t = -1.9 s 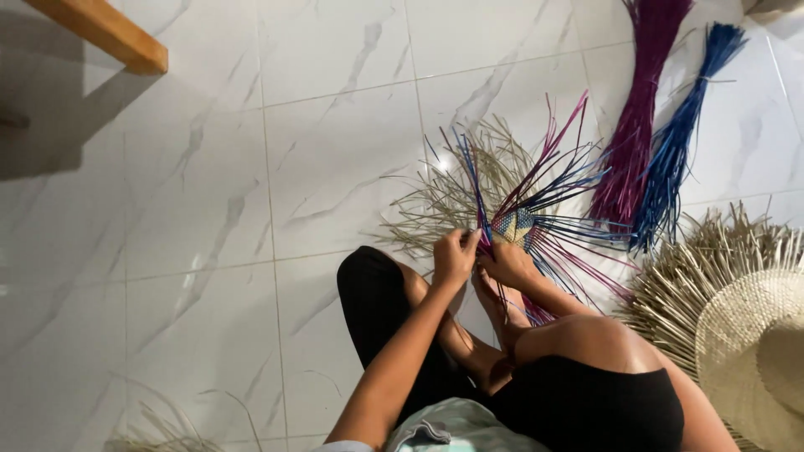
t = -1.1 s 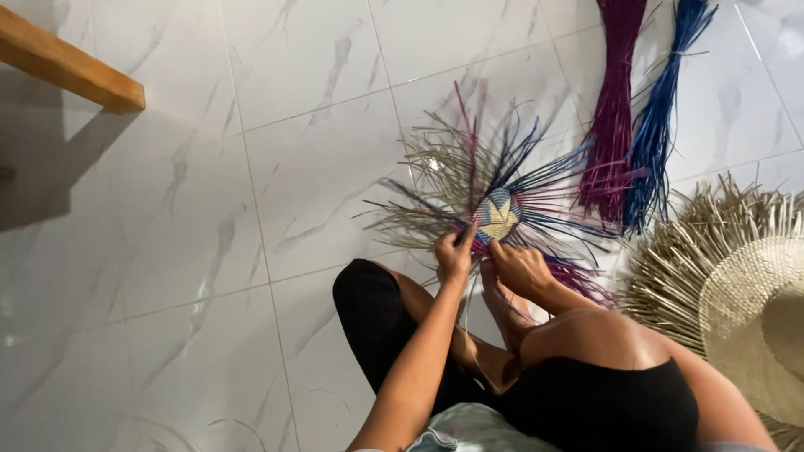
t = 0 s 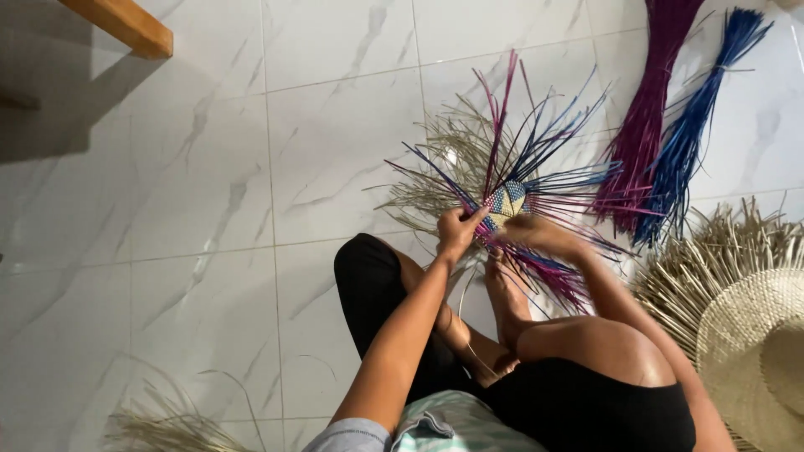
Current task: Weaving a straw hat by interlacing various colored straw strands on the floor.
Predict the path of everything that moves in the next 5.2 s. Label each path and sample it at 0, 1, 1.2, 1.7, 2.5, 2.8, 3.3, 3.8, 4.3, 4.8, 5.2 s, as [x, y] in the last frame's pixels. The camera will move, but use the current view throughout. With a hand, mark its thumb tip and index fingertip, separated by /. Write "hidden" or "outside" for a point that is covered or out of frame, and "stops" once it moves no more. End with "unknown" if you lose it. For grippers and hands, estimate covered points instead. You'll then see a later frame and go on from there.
left hand: [487, 211]/[476, 223] [461, 178]/[475, 199] [433, 189]/[430, 191] [490, 212]/[478, 225] [482, 219]/[475, 224] [482, 221]/[474, 226] [495, 222]/[486, 222] [492, 219]/[491, 225] [479, 205]/[472, 227] [464, 234]/[456, 239] [488, 217]/[473, 224]
right hand: [490, 233]/[503, 227] [485, 255]/[486, 242] [488, 257]/[489, 243] [484, 262]/[495, 246] [490, 211]/[485, 209] [496, 203]/[503, 198] [490, 221]/[484, 211] [476, 219]/[474, 210] [500, 226]/[502, 226] [487, 228]/[490, 227] [488, 228]/[489, 229]

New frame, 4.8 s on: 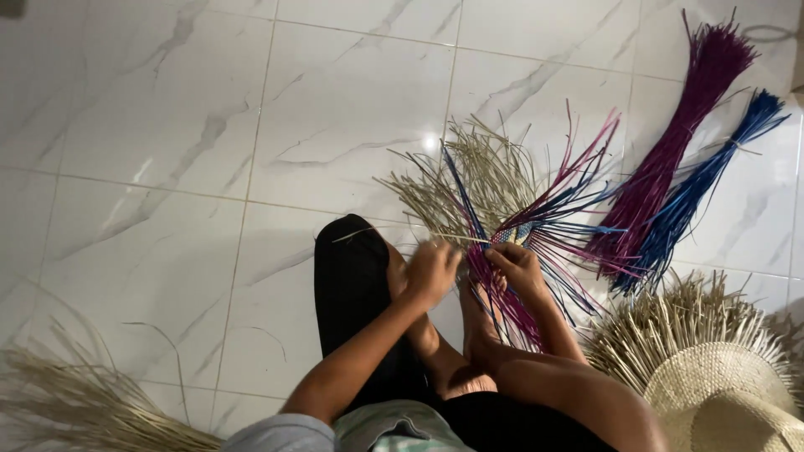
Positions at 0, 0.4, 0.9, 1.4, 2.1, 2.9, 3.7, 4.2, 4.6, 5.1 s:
partly woven multicolored straw hat: [506, 237] [508, 236] [508, 234] [508, 236] [510, 239] [504, 236] [491, 234] [478, 230] stops
left hand: [460, 254]/[449, 256] [492, 246]/[472, 246] [489, 236]/[471, 244] [484, 241]/[463, 249] [483, 245]/[480, 244] [475, 254]/[470, 250] [455, 235]/[455, 233] stops
right hand: [486, 255]/[487, 253] [488, 256]/[487, 256] [495, 252]/[494, 253] [493, 259]/[493, 250] [489, 259]/[489, 256] [492, 251]/[491, 253] [482, 243]/[481, 245] [463, 228]/[461, 230] [451, 230]/[465, 226] [458, 235]/[463, 239]

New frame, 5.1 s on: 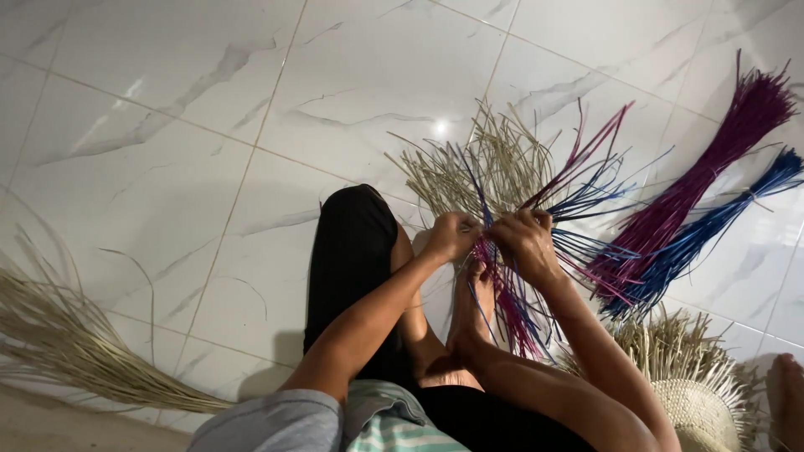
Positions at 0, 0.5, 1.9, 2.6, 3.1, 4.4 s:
partly woven multicolored straw hat: [505, 232] [506, 233] [509, 235] [508, 237] [520, 234] [515, 246]
left hand: [482, 232]/[481, 230] [481, 232]/[481, 228] [492, 235]/[487, 232] [489, 233]/[487, 227] [490, 234]/[485, 233] [496, 243]/[489, 245]
right hand: [488, 234]/[491, 239] [482, 225]/[497, 221] [500, 231]/[502, 235] [493, 231]/[505, 228] [505, 249]/[506, 239] [509, 226]/[509, 230]

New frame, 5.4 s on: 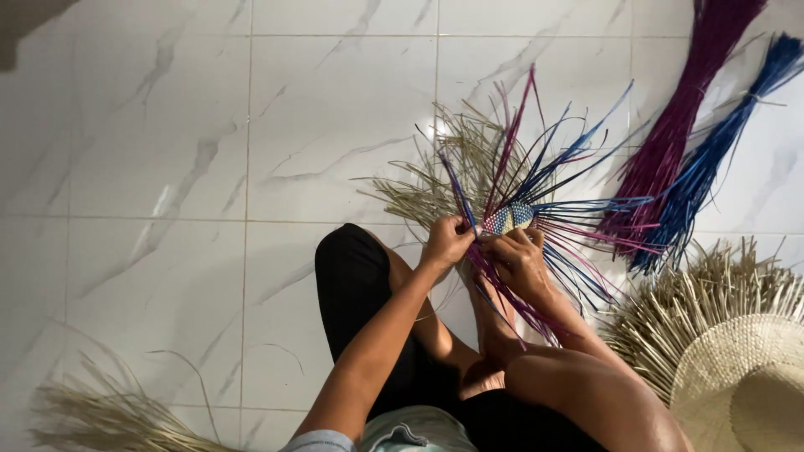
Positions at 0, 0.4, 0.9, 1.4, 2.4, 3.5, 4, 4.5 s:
partly woven multicolored straw hat: [507, 222] [512, 224] [514, 234] [511, 240] [516, 237] [516, 236] [529, 230] [525, 232]
left hand: [480, 231]/[469, 240] [482, 232]/[473, 240] [489, 238]/[481, 243] [492, 243]/[487, 248] [478, 246]/[475, 249] [499, 253]/[491, 253] [504, 247]/[493, 254] [506, 248]/[493, 245]
right hand: [487, 252]/[484, 252] [493, 248]/[491, 243] [489, 221]/[495, 222] [480, 237]/[477, 237] [484, 275]/[483, 238] [491, 226]/[489, 223] [506, 249]/[506, 245] [506, 248]/[501, 240]

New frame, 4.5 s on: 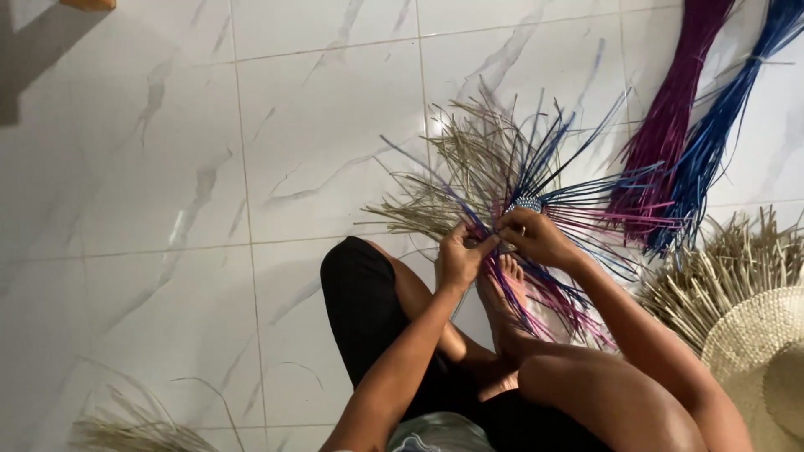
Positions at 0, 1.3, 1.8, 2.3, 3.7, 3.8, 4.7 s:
partly woven multicolored straw hat: [520, 218] [512, 220] [509, 220] [503, 219] [492, 220] stops
left hand: [502, 238]/[489, 237] [479, 231]/[469, 229] [480, 234]/[472, 237] [469, 243]/[467, 239] [465, 231]/[465, 227] [464, 231]/[466, 226] [469, 229]/[469, 222]
right hand: [503, 237]/[497, 230] [490, 243]/[490, 248] [490, 242]/[489, 247] [481, 241]/[480, 245] [462, 232]/[471, 225] [466, 237]/[468, 234] [463, 226]/[479, 219]

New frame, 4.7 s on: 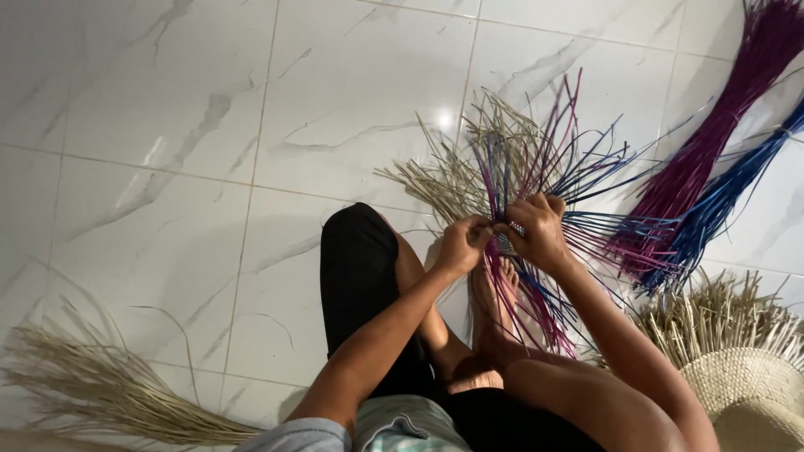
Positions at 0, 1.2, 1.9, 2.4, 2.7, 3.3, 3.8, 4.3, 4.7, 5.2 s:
partly woven multicolored straw hat: [519, 231] [526, 232] [536, 238] [541, 241] [542, 245] stops
left hand: [492, 234]/[494, 227] [503, 238]/[497, 232] [500, 249]/[493, 252] [505, 246]/[498, 254] [504, 255]/[496, 261] [504, 256]/[498, 260] [503, 254]/[495, 265] [508, 262]/[497, 256] [495, 252]/[477, 264] [521, 244]/[495, 260]
right hand: [492, 229]/[509, 227] [511, 226]/[517, 227] [512, 245]/[516, 250] [508, 257]/[513, 255] [515, 249]/[515, 249] [503, 251]/[507, 247] [509, 277]/[514, 286] [506, 258]/[504, 253] [494, 267]/[493, 265] [510, 262]/[498, 280]

